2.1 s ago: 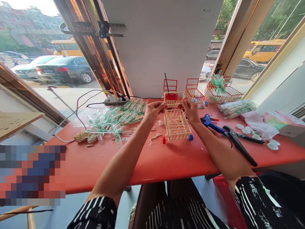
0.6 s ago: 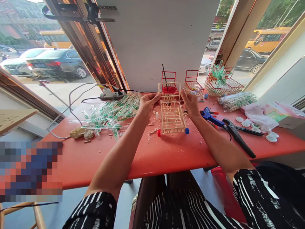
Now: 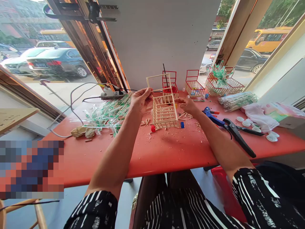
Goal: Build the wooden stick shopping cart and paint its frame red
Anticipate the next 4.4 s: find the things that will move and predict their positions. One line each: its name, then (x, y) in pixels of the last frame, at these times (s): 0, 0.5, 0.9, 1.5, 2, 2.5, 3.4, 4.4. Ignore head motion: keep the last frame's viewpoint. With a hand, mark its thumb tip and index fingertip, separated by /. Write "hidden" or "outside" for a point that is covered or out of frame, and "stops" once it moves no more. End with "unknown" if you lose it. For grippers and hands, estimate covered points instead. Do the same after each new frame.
unpainted wooden stick shopping cart: (164, 107) (165, 108) (167, 110) (167, 110) (167, 111) (168, 113) (169, 116) (172, 114)
left hand: (154, 86)/(151, 90) (156, 88)/(153, 92) (159, 89)/(155, 92) (153, 106)/(153, 103) (156, 116)/(158, 114) unknown
right hand: (176, 105)/(173, 103) (171, 111)/(171, 111) unknown

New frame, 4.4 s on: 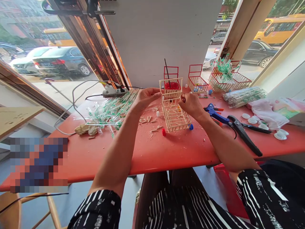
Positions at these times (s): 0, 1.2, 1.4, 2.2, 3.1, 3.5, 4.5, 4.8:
left hand: (163, 94)/(162, 93) (167, 93)/(162, 95) (167, 94)/(162, 94) (162, 84)/(160, 87) (163, 81)/(160, 83) (166, 80)/(162, 83) (166, 102)/(164, 97) (166, 101)/(164, 98)
right hand: (181, 102)/(183, 104) (178, 87)/(179, 92) (177, 88)/(178, 92) (176, 87)/(178, 93) (177, 88)/(177, 93) (180, 87)/(178, 94) (187, 81)/(181, 93) (184, 89)/(184, 96)

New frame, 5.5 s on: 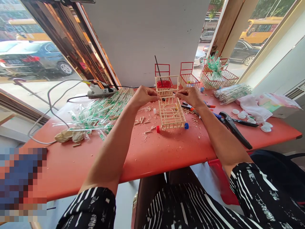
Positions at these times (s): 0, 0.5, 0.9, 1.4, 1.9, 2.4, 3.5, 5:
left hand: (162, 100)/(158, 99) (163, 93)/(157, 92) (164, 92)/(158, 92) (163, 91)/(157, 91) (159, 76)/(155, 80) (158, 77)/(157, 80) (161, 96)/(157, 95) (162, 94)/(157, 94)
right hand: (172, 94)/(174, 97) (175, 89)/(176, 90) (172, 87)/(176, 91) (174, 86)/(176, 92) (173, 87)/(175, 93) (179, 76)/(177, 83) (174, 87)/(177, 94) (175, 87)/(177, 94)

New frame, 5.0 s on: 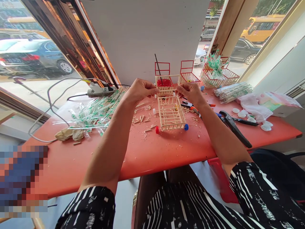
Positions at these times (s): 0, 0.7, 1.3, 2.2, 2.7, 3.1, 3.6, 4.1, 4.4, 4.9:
left hand: (162, 93)/(157, 93) (162, 92)/(157, 92) (162, 92)/(158, 92) (163, 91)/(158, 91) (161, 83)/(155, 89) (159, 82)/(153, 85) (163, 89)/(157, 89) (156, 78)/(153, 81) (154, 78)/(151, 81) (159, 75)/(156, 79)

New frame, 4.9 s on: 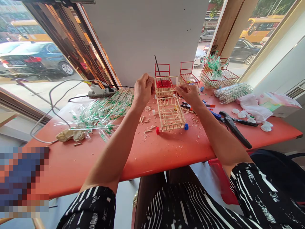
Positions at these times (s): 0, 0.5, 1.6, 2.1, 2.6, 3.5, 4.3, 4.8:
left hand: (158, 76)/(155, 80) (157, 80)/(153, 84) (157, 78)/(151, 82) (161, 90)/(156, 89) (163, 90)/(156, 90) (157, 78)/(153, 81) (163, 77)/(158, 82) (163, 79)/(159, 82)

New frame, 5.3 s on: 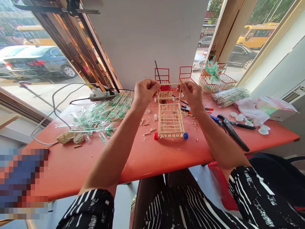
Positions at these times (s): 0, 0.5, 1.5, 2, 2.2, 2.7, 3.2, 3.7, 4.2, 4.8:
left hand: (163, 84)/(159, 87) (163, 85)/(159, 87) (161, 86)/(160, 86) (164, 99)/(159, 100) (164, 98)/(158, 100) (158, 99)/(155, 98) (151, 101)/(152, 104) (157, 105)/(157, 103) (157, 104)/(155, 107) (159, 104)/(154, 109)
right hand: (180, 81)/(177, 89) (179, 82)/(177, 89) (180, 81)/(175, 91) (172, 97)/(180, 101) (172, 97)/(180, 101) (171, 92)/(177, 98) (172, 89)/(176, 97) (171, 90)/(175, 99) (168, 91)/(172, 101) (169, 100)/(174, 105)

